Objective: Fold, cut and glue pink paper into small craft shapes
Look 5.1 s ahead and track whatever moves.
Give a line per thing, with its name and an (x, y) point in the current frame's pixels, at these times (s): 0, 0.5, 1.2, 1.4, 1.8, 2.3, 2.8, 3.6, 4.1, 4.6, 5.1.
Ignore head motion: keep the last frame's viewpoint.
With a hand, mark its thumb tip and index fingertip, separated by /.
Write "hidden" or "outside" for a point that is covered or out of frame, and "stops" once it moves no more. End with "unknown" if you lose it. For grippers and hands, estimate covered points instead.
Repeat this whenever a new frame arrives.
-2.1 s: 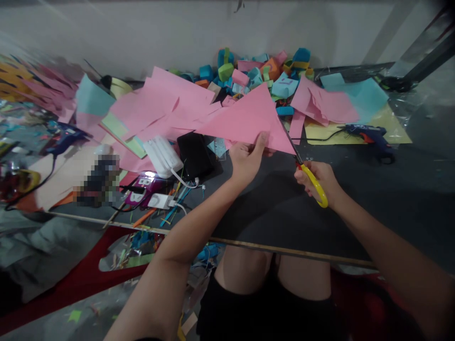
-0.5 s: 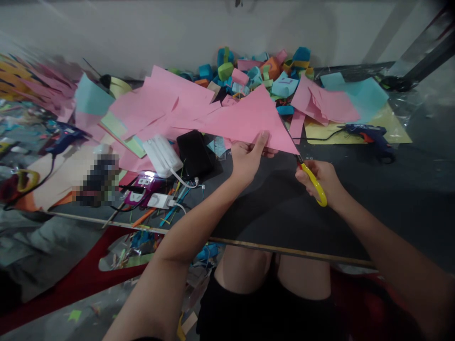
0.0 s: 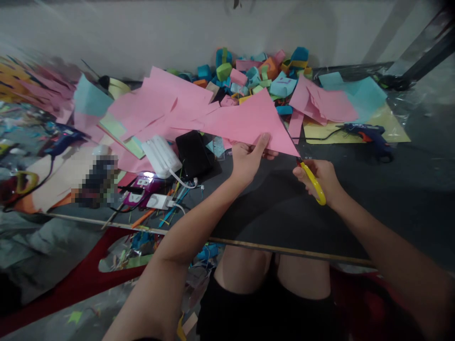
pink paper square: (255, 123) (255, 123) (261, 127) (262, 128) (263, 129) (262, 129) (265, 130) (269, 133) (272, 134) (259, 138) (253, 134)
scissors with yellow and red handles: (304, 168) (302, 167) (305, 167) (306, 168) (306, 168) (306, 168) (307, 167) (312, 156) (314, 154) (304, 160) (303, 161)
left hand: (270, 128)/(270, 146) (269, 128)/(270, 145) (276, 135)/(274, 152) (278, 136)/(276, 151) (278, 135)/(277, 152) (279, 134)/(275, 152) (281, 137)/(276, 154) (284, 140)/(276, 158) (287, 143)/(277, 161) (273, 140)/(263, 163) (270, 141)/(261, 155)
right hand: (287, 169)/(304, 179) (287, 166)/(301, 180) (288, 170)/(300, 177) (288, 170)/(299, 177) (289, 165)/(298, 177) (286, 167)/(301, 178) (286, 172)/(297, 173) (293, 156)/(305, 167) (297, 157)/(305, 163) (299, 162)/(308, 160) (299, 165)/(308, 161)

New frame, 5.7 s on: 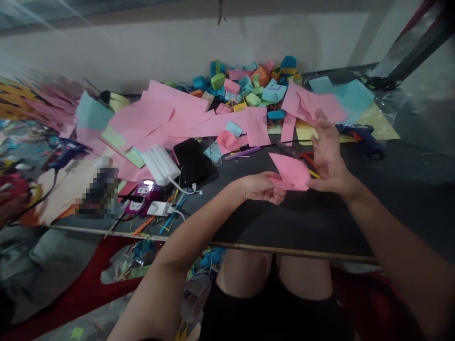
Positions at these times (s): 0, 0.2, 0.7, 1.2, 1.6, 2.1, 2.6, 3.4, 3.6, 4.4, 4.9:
pink paper square: (291, 173) (293, 172) (291, 160) (290, 157) (293, 161) (303, 131) (303, 132) (291, 148) (286, 151) (287, 141) (284, 135)
left hand: (288, 191)/(281, 185) (286, 184)/(276, 176) (281, 160)/(280, 157) (273, 146)/(267, 161) (272, 145)/(268, 161) (271, 160)/(265, 155) (271, 157)/(266, 147) (271, 160)/(268, 147) (281, 169)/(255, 131) (269, 145)/(263, 144) (261, 142)/(259, 140)
right hand: (300, 182)/(308, 125) (306, 198)/(292, 160) (298, 156)/(301, 155) (304, 155)/(308, 152) (307, 154)/(311, 150) (318, 149)/(318, 153) (318, 148)/(317, 152) (311, 147)/(314, 140) (297, 156)/(312, 132) (314, 139)/(318, 129) (303, 145)/(302, 142)

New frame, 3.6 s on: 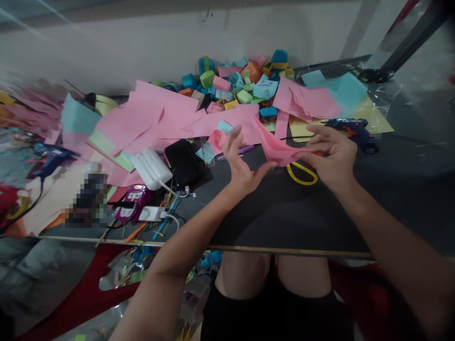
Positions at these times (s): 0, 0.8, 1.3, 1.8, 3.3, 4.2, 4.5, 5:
pink paper square: (279, 149) (279, 139) (276, 133) (270, 149) (269, 158) (276, 152) stops
left hand: (274, 168)/(245, 129) (261, 143)/(255, 143) (253, 141)/(251, 138) (258, 143)/(254, 148) (257, 145)/(244, 155) unknown
right hand: (290, 153)/(304, 128) (307, 135)/(311, 124) (295, 142)/(295, 138) (289, 147)/(290, 154) (297, 157)/(286, 144) (299, 143)/(299, 159) (298, 145)/(300, 160) (300, 145)/(303, 161)

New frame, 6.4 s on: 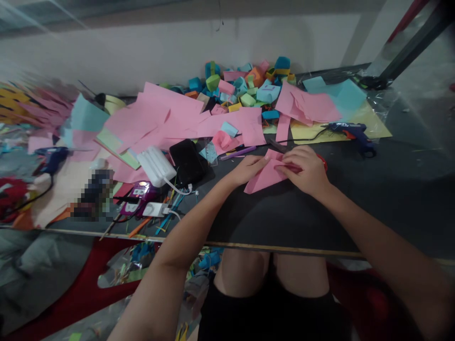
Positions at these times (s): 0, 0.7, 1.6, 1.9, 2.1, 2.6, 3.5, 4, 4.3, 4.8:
pink paper square: (269, 173) (274, 179) (275, 182) (275, 182) (275, 182) (275, 181) (277, 152) (278, 153) (277, 151) (281, 154)
left hand: (275, 157)/(261, 171) (280, 170)/(270, 179) (282, 172)/(261, 178) (282, 172)/(261, 178) (282, 173)/(261, 178) (280, 170)/(262, 176) (269, 149)/(258, 164) (272, 150)/(259, 165) (271, 146)/(257, 162) (275, 153)/(260, 167)
right hand: (276, 166)/(280, 167) (277, 163)/(275, 166) (279, 162)/(276, 166) (280, 162)/(275, 166) (280, 163)/(275, 165) (279, 163)/(277, 161) (307, 139)/(303, 142) (321, 133)/(312, 136) (329, 129)/(315, 134) (307, 136)/(305, 141)

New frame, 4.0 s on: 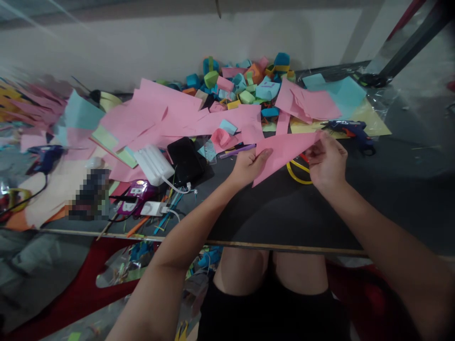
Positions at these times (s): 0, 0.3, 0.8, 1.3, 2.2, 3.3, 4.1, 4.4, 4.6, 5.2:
pink paper square: (278, 151) (276, 148) (281, 151) (282, 151) (271, 141) (267, 135) (265, 135) (266, 136) (267, 135) (297, 122)
left hand: (272, 148)/(258, 163) (270, 144)/(256, 160) (274, 150)/(259, 165) (275, 148)/(265, 164) (263, 142)/(260, 155) (256, 137)/(256, 147) (251, 134)/(253, 145) (253, 136)/(254, 149) (255, 139)/(252, 155) (285, 162)/(282, 159)
right hand: (322, 130)/(312, 133) (329, 126)/(315, 132) (307, 134)/(305, 139) (290, 143)/(293, 150) (268, 165)/(274, 168) (258, 182)/(269, 185) (262, 176)/(267, 177) (258, 183)/(267, 183) (259, 182)/(264, 181) (275, 158)/(279, 164)

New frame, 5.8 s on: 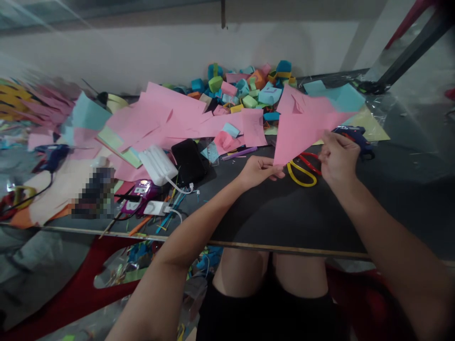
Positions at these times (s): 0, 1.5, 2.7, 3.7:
pink paper square: (300, 131) (283, 154) (280, 160) (274, 152)
left hand: (286, 168)/(284, 167) (268, 144)/(261, 161) (265, 149)/(266, 154) (256, 143)/(257, 149)
right hand: (321, 129)/(320, 137) (314, 136)/(317, 145) unknown

